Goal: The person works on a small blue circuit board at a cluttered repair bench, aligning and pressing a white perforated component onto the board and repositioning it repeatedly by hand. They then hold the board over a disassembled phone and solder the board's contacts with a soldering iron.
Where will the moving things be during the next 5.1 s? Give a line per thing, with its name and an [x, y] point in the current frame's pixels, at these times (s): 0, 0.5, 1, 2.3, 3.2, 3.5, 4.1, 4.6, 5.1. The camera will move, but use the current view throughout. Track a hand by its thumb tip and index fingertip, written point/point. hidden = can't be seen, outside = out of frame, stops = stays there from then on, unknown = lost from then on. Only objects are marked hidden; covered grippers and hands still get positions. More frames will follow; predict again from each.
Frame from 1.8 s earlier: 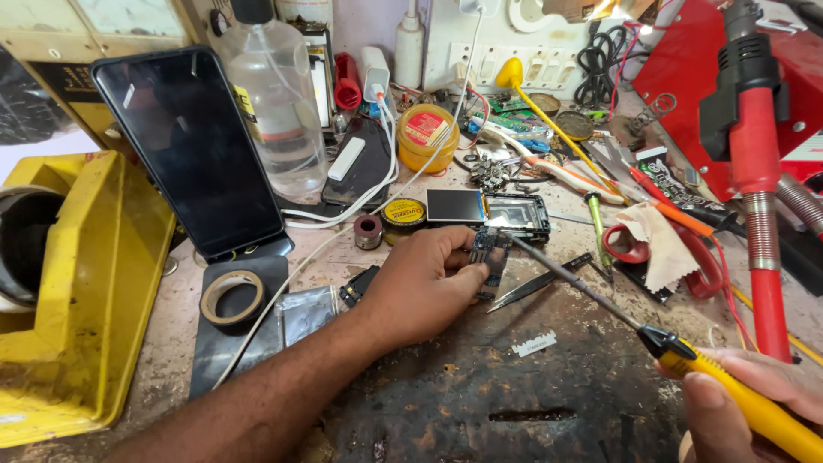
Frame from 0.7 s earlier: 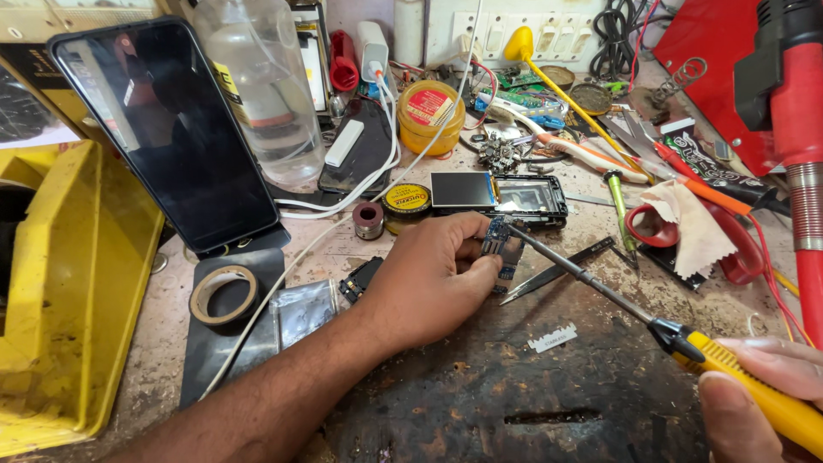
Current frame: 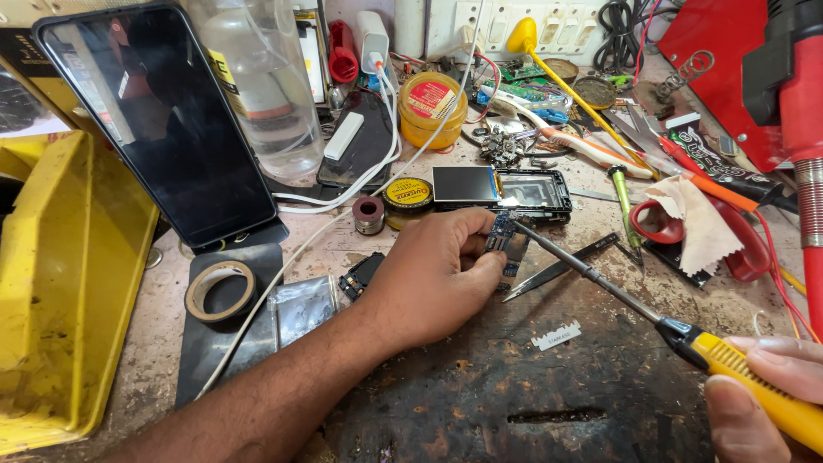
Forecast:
yellow soldering iron: [682, 336] [681, 334] [683, 334] [696, 335] [692, 327] [691, 317] [683, 329] stops
right hand: [721, 385]/[752, 387] [719, 388]/[749, 384] [722, 390]/[752, 385] [750, 391]/[778, 383] [738, 377]/[769, 368] [731, 374]/[758, 369] [724, 374]/[754, 376] [726, 378]/[755, 378] [734, 380]/[756, 374]

